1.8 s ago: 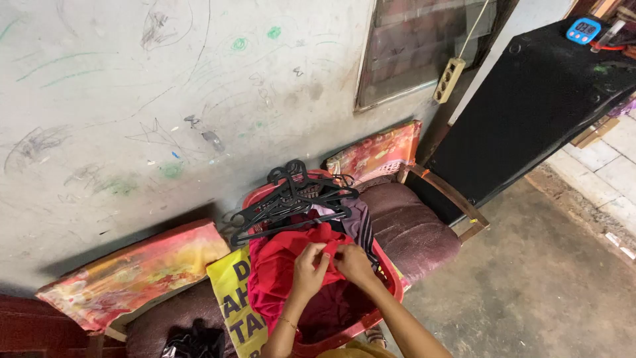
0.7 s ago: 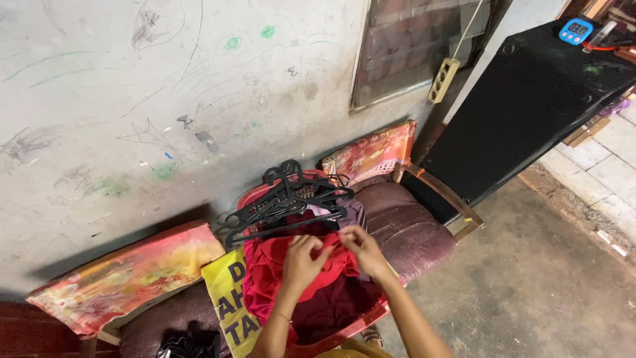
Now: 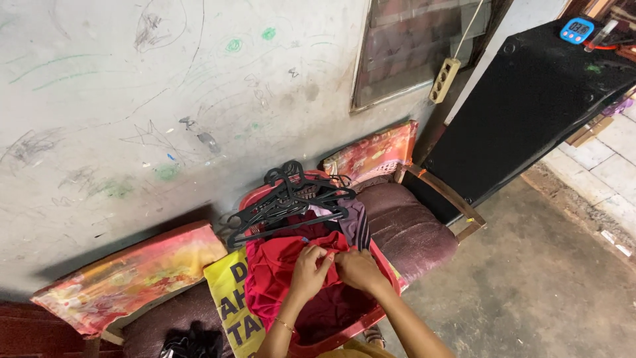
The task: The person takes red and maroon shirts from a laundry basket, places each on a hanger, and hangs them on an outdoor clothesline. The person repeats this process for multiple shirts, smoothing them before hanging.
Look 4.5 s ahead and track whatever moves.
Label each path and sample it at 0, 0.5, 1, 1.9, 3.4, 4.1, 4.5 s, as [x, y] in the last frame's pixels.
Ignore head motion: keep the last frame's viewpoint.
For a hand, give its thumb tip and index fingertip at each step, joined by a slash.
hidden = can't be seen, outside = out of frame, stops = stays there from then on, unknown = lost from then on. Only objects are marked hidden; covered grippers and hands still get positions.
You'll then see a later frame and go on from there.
red T-shirt: [298, 261] [311, 263] [313, 266] stops
left hand: [331, 256]/[326, 259] [326, 266]/[313, 253] [297, 248]/[296, 245] [309, 242]/[311, 242] [309, 250]/[309, 250] [308, 255]/[297, 252] [305, 246]/[303, 248]
right hand: [347, 268]/[337, 265] [340, 249]/[342, 252] [364, 246]/[351, 237] [329, 257]/[326, 252] [323, 256]/[325, 261] [326, 246]/[323, 245] [321, 243]/[318, 247]

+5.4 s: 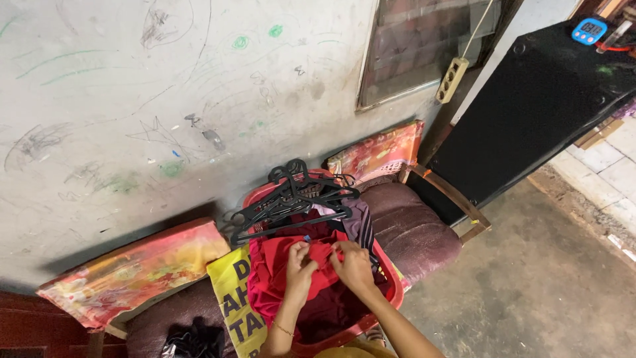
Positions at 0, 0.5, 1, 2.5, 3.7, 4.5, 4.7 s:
left hand: [316, 265]/[308, 249] [323, 259]/[320, 255] [324, 259]/[327, 256] [328, 259]/[311, 249] [321, 260]/[316, 256] [316, 251]/[312, 239] [329, 260]/[322, 244]
right hand: [333, 252]/[334, 248] [334, 254]/[332, 251] [346, 245]/[345, 249] [338, 249]/[338, 246] stops

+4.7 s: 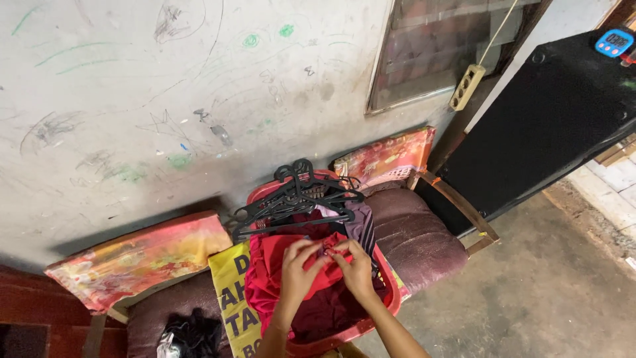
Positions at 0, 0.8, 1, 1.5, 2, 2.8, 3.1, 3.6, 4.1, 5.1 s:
red T-shirt: [320, 268] [320, 264] [321, 263] [310, 266] [313, 261] [331, 252] [317, 254] [318, 256] [314, 258] [329, 253]
left hand: [326, 261]/[320, 244] [326, 262]/[316, 253] [315, 253]/[310, 248] [274, 260]/[279, 260] [309, 274]/[297, 256] [310, 250]/[307, 238] [275, 229]/[278, 220] [280, 247]/[268, 243] [264, 238]/[265, 229] [293, 263]/[297, 253]
right hand: [333, 253]/[335, 252] [356, 239]/[355, 231] [381, 226]/[378, 221] [355, 236]/[354, 231] [349, 232]/[348, 233] [370, 218]/[370, 212] [351, 250]/[350, 241] [364, 241]/[358, 232] [353, 249]/[347, 254] [389, 208]/[387, 205]

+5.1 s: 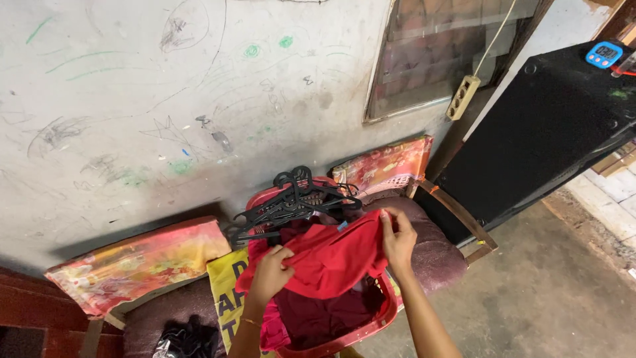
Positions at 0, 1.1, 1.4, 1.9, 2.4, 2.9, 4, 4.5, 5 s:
red T-shirt: [326, 259] [322, 264] [321, 266] [317, 263] [323, 274] [323, 281] [321, 278] [320, 253] [320, 272]
left hand: [290, 268]/[294, 259] [282, 246]/[282, 242] [290, 259]/[278, 240] [271, 244]/[269, 235] [270, 223]/[258, 218] [286, 276]/[278, 290] [278, 284]/[279, 280] [262, 227]/[261, 234] [270, 299]/[258, 310]
right hand: [384, 214]/[383, 211] [367, 233]/[364, 230] [362, 243]/[367, 243] [357, 248]/[350, 234] [371, 216]/[376, 202] [368, 267]/[376, 270] [378, 257]/[383, 266] [378, 214]/[379, 208] [392, 282]/[383, 281]

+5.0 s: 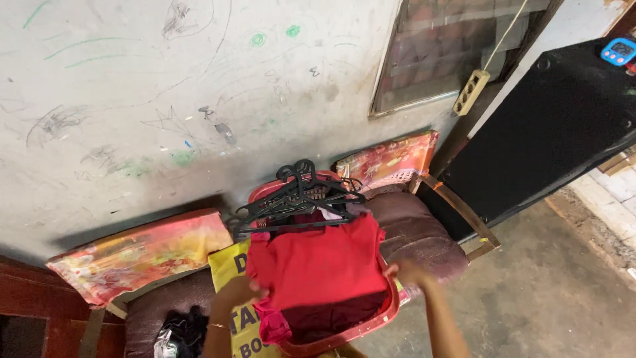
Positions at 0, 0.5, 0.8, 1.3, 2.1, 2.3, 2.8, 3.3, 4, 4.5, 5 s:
bunch of black plastic hangers: [298, 201] [298, 201] [298, 201] [298, 201] [292, 194] [295, 188] [299, 185] [300, 184] [293, 180] [293, 174] [294, 171]
thin wire hanger: hidden hidden hidden hidden hidden hidden hidden hidden [331, 186] [347, 182] [393, 166]
left hand: [269, 294]/[258, 304] [316, 264]/[303, 241] [303, 237]/[296, 235] [304, 238]/[291, 244] [294, 233]/[291, 230] [285, 222]/[275, 215] [281, 230]/[268, 201] [275, 227]/[267, 199] [269, 228]/[261, 200] [268, 227]/[255, 194] [269, 218]/[264, 184]
right hand: [392, 279]/[383, 278] [327, 270]/[335, 246] [341, 248]/[344, 247] [330, 239]/[329, 235] [335, 194]/[334, 183] [336, 186]/[337, 185] [336, 186]/[335, 176] [339, 185]/[333, 187] [330, 188]/[328, 185] [351, 173]/[349, 169] [394, 148]/[398, 147]

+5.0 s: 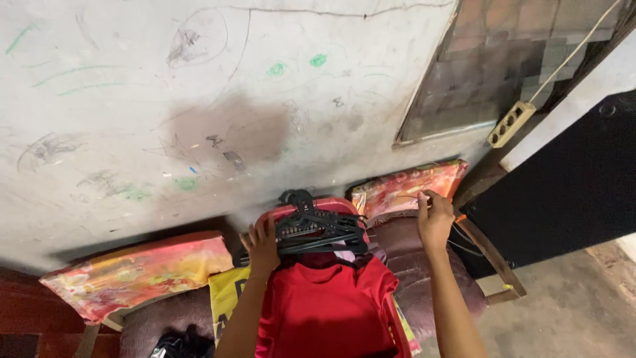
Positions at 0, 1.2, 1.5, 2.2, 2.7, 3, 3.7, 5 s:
red T-shirt: [328, 303] [319, 313] [321, 311] [313, 304] [316, 301] [326, 304] [335, 295] [313, 270]
bunch of black plastic hangers: [303, 229] [296, 285] [296, 285] [296, 285] [296, 285] [296, 285] [296, 285] hidden
thin wire hanger: [417, 214] [327, 251] [331, 254] [319, 263] [320, 263] [333, 263] [336, 254] [247, 221]
left hand: [274, 252]/[270, 217] [280, 284]/[286, 280] [272, 291]/[275, 281] [267, 274]/[265, 277] [278, 283]/[273, 270] [308, 281]/[299, 263] [292, 284]/[277, 272] [224, 247]/[218, 256]
right hand: [420, 194]/[425, 193] [331, 247]/[329, 256] [340, 251]/[343, 259] [328, 260]/[331, 261] [351, 251]/[350, 253] [361, 252]/[361, 255] [400, 273]/[397, 267] [385, 323]/[386, 297]

